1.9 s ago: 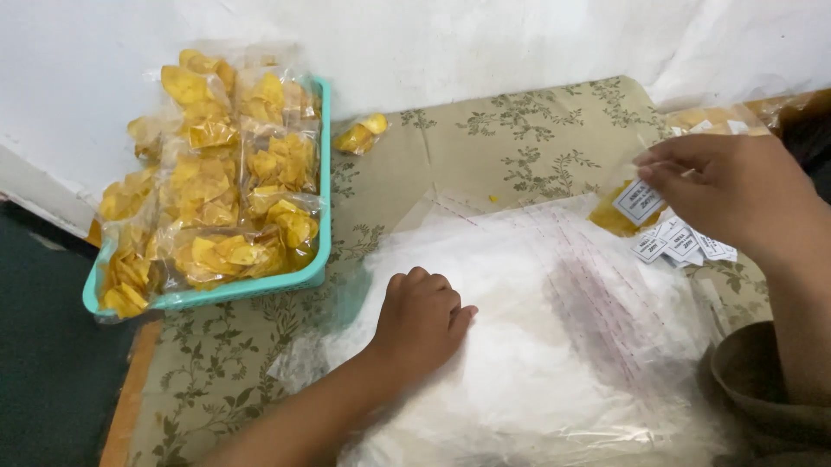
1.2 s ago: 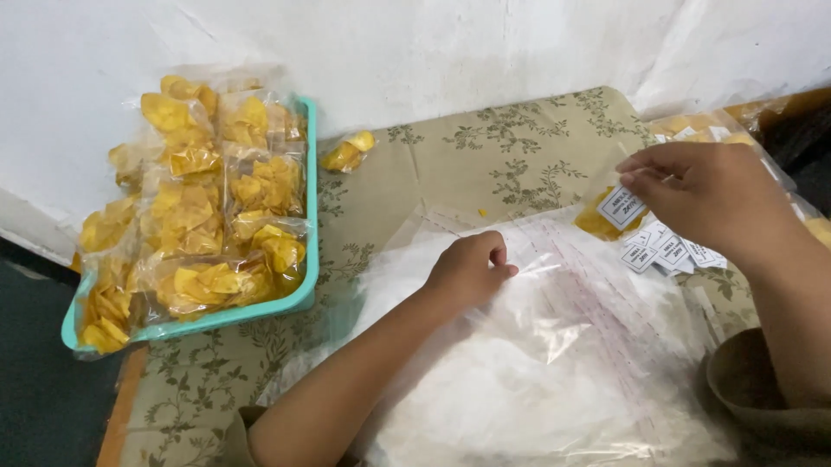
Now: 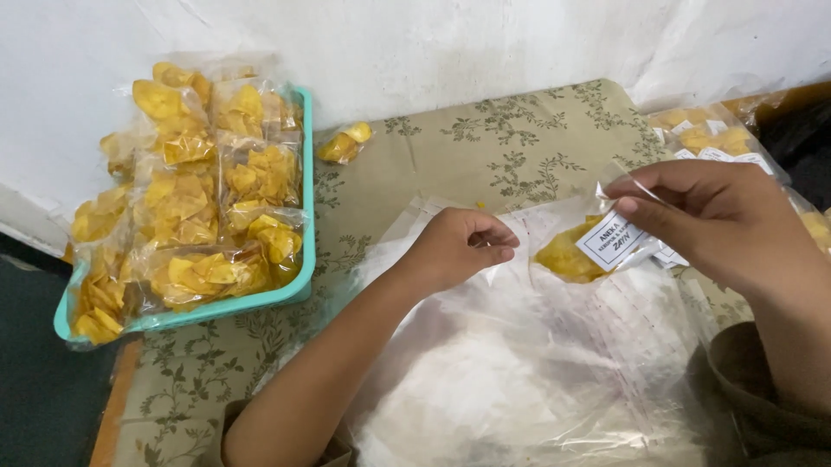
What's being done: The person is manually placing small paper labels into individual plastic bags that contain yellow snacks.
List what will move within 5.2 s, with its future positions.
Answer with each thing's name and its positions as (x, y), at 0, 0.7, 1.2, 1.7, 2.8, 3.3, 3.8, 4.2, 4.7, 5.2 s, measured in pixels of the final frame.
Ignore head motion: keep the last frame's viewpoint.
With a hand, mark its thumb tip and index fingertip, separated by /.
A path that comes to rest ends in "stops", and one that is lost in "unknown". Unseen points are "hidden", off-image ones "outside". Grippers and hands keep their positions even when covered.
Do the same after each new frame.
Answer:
labeled small bag of yellow chips: (591, 246) (619, 275) (653, 270) (579, 254) hidden (539, 178) (503, 223) (494, 235) (481, 252) (451, 326)
large clear plastic bag: (532, 324) (537, 325) (537, 325) (536, 322) (525, 315) (543, 222) (547, 238) (570, 286) (576, 276) (577, 303)
left hand: (512, 253)/(517, 247) (511, 255)/(493, 245) (514, 279)/(501, 248) (521, 263)/(509, 233) (618, 278)/(618, 257) (508, 200)/(428, 196) (555, 241)/(455, 154) (602, 294)/(563, 177) (492, 244)/(486, 218) (495, 234)/(497, 222)
right hand: (621, 202)/(611, 193) (633, 224)/(610, 224) (653, 208)/(624, 223) (594, 214)/(576, 222) (535, 274)/(517, 274) (581, 208)/(571, 209) (549, 243)/(536, 210) (601, 290)/(507, 231) (512, 276)/(494, 242) (490, 333)/(458, 322)

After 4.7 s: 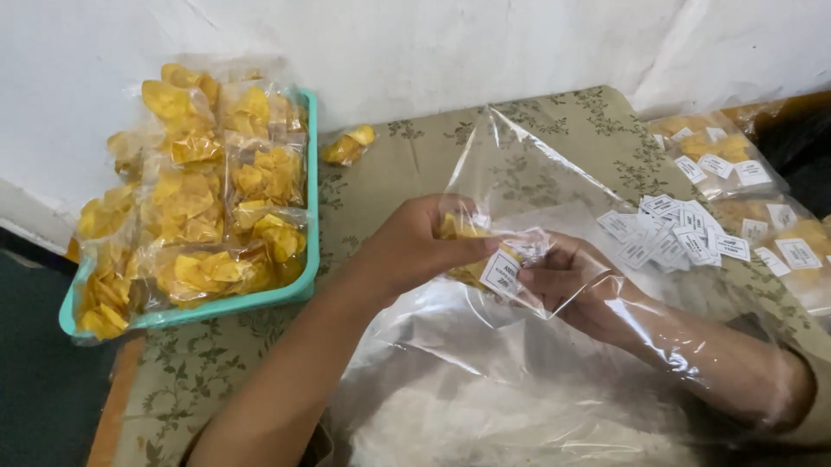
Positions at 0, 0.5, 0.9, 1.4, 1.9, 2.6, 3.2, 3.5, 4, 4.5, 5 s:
labeled small bag of yellow chips: (483, 254) (452, 327) (451, 337) (447, 403) (428, 393) stops
large clear plastic bag: (578, 279) (578, 306) (574, 309) (558, 335) (521, 329) (546, 322) stops
small bag with a few yellow chips: (348, 144) (348, 144) (348, 144) (348, 144) (348, 144) (349, 132) (548, 223) (552, 282) (482, 302) (447, 267) (455, 256)
left hand: (495, 246)/(488, 221) (497, 237)/(499, 225) (434, 293)/(437, 285) (434, 384)/(412, 384) (383, 324)/(314, 367) (372, 172)/(357, 165) (503, 327)/(515, 275) (496, 327)/(469, 337) (518, 340)/(491, 259) (417, 282)/(428, 216) (402, 246)/(419, 225)
right hand: (513, 278)/(496, 245) (492, 334)/(460, 323) (500, 335)/(465, 309) (484, 381)/(456, 345) (632, 292)/(592, 295) (669, 154)/(662, 162) (613, 215)/(574, 164) (575, 283)/(552, 234) (559, 305)/(530, 222) (623, 215)/(620, 210) (626, 204)/(624, 196)

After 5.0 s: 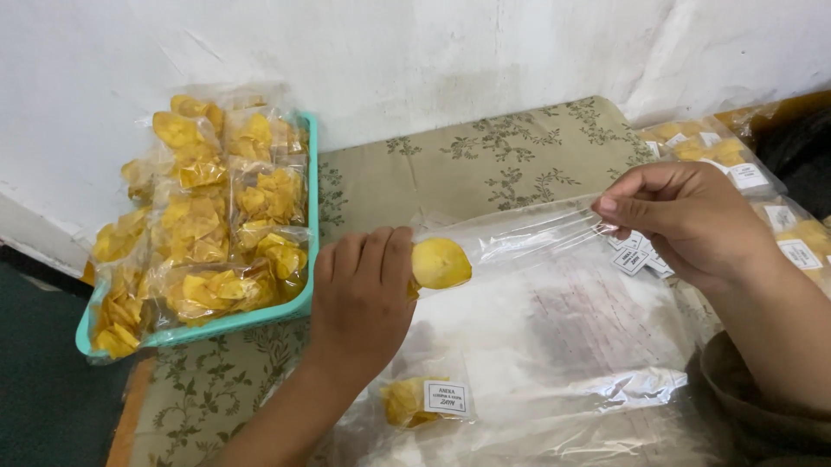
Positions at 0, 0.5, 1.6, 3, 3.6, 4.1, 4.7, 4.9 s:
small bag with a few yellow chips: (439, 263) (423, 269) (453, 281) (441, 266) (440, 265) (444, 274) (447, 279) (462, 288)
small white printed paper label: hidden hidden hidden (606, 190) (527, 243) (492, 269) (483, 279) (504, 283)
left hand: (391, 256)/(406, 235) (452, 300)/(432, 254) (463, 315)/(452, 271) (449, 298)/(423, 253) (439, 294)/(419, 249) (448, 289)/(429, 251) (460, 310)/(439, 252) (471, 314)/(455, 268)
right hand: (604, 209)/(602, 202) (614, 176)/(602, 165) (639, 177)/(625, 166) (596, 184)/(598, 187) (590, 203)/(532, 232) (539, 255)/(507, 242) (537, 255)/(500, 251) (552, 258)/(521, 239)

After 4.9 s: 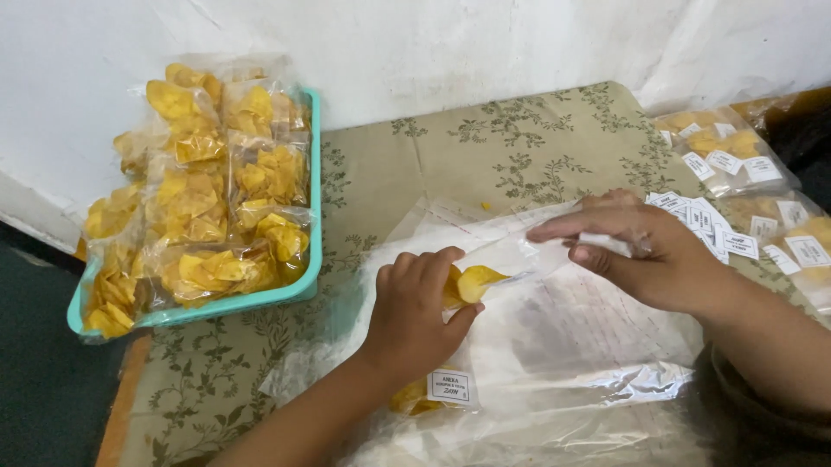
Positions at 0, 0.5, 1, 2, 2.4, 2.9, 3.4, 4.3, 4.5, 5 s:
small bag with a few yellow chips: (475, 283) (484, 301) (499, 318) (486, 345) (588, 193) (671, 172) (689, 205) (671, 226) (674, 187) (693, 150)
small white printed paper label: (514, 276) (513, 289) (513, 309) (595, 221) (627, 188) (709, 164) (720, 188) (705, 203) (724, 173) (742, 141)
left hand: (478, 307)/(462, 259) (514, 339)/(475, 299) (469, 280)/(474, 284) (509, 322)/(506, 326) (479, 309)/(474, 303) (464, 313)/(467, 331) (470, 312)/(470, 327) (454, 283)/(457, 285) (466, 286)/(467, 283) (597, 260)/(634, 260)
right hand: (569, 253)/(536, 232) (542, 292)/(529, 267) (541, 288)/(524, 280) (514, 351)/(506, 310) (634, 165)/(633, 152) (715, 123)/(719, 129) (713, 153)/(729, 163) (695, 175)/(695, 194) (725, 144)/(724, 147) (749, 106)/(752, 114)

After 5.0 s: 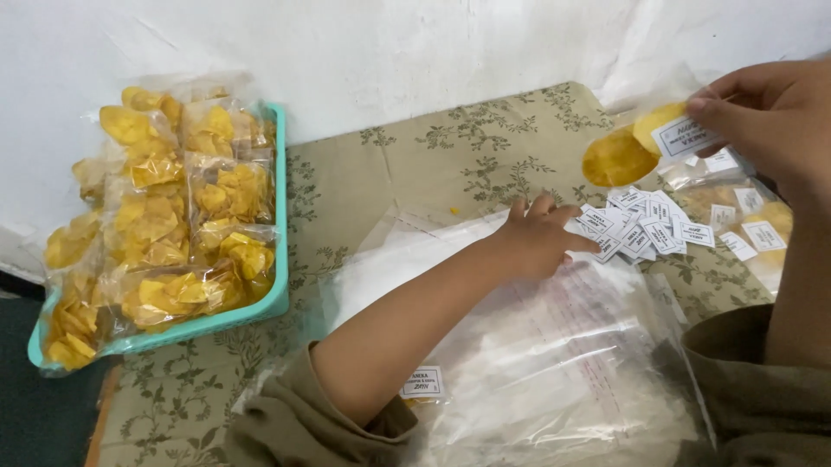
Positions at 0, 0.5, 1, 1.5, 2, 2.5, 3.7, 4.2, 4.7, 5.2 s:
large clear plastic bag: (513, 311) (514, 309) (511, 305) (493, 303) (481, 309) (476, 319) (476, 319) (480, 315) stops
small bag with a few yellow chips: (643, 145) (653, 209) (503, 295) (398, 286) (386, 320) (368, 323) (363, 324) (368, 321) (365, 327) (356, 334)
small white printed paper label: (686, 135) (691, 188) (534, 282) (492, 293) (418, 313) (388, 319) (386, 319) (392, 316) (392, 324) (392, 324)
left hand: (564, 256)/(599, 253) (584, 241)/(588, 244) (590, 229)/(592, 229) (592, 254)/(608, 198) (375, 344)/(359, 281) (373, 360)/(361, 292) (365, 363)/(360, 296) (368, 361)/(363, 295) (355, 352)/(352, 302) (190, 279)/(79, 267)
right hand: (689, 102)/(693, 109) (677, 164)/(684, 177) (555, 274)/(527, 275) (495, 281)/(469, 288) (477, 318)/(430, 297) (469, 344)/(417, 320) (457, 327)/(409, 333) (457, 320)/(415, 313) (597, 229)/(572, 232) (578, 261)/(548, 240)

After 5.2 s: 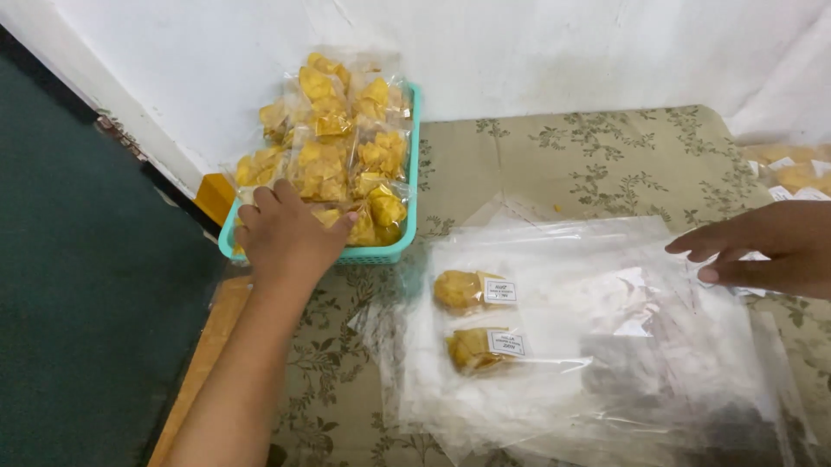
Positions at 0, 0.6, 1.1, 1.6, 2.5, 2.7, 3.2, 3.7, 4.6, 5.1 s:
small bag full of yellow chips: (325, 223) (430, 216) (562, 289) (569, 256) (559, 279) (549, 275) (539, 273) (529, 260) (520, 258) (519, 261)
small white printed paper label: hidden hidden hidden hidden hidden hidden hidden (699, 236) (674, 191) (605, 252)
left hand: (353, 215)/(280, 187) (430, 222)/(414, 139) (582, 277)/(557, 200) (569, 252)/(565, 227) (563, 286)/(557, 262) (563, 279)/(564, 262) (565, 275)/(556, 266) (555, 265)/(551, 249) (548, 266)/(540, 250) (545, 270)/(535, 251)
right hand: (700, 270)/(669, 248) (722, 308)/(667, 266) (593, 329)/(565, 263) (622, 252)/(604, 233) (751, 190)/(737, 166) (796, 179)/(728, 159) (786, 144)/(793, 93) (693, 254)/(713, 236) (696, 178)/(687, 180) (640, 261)/(623, 246)

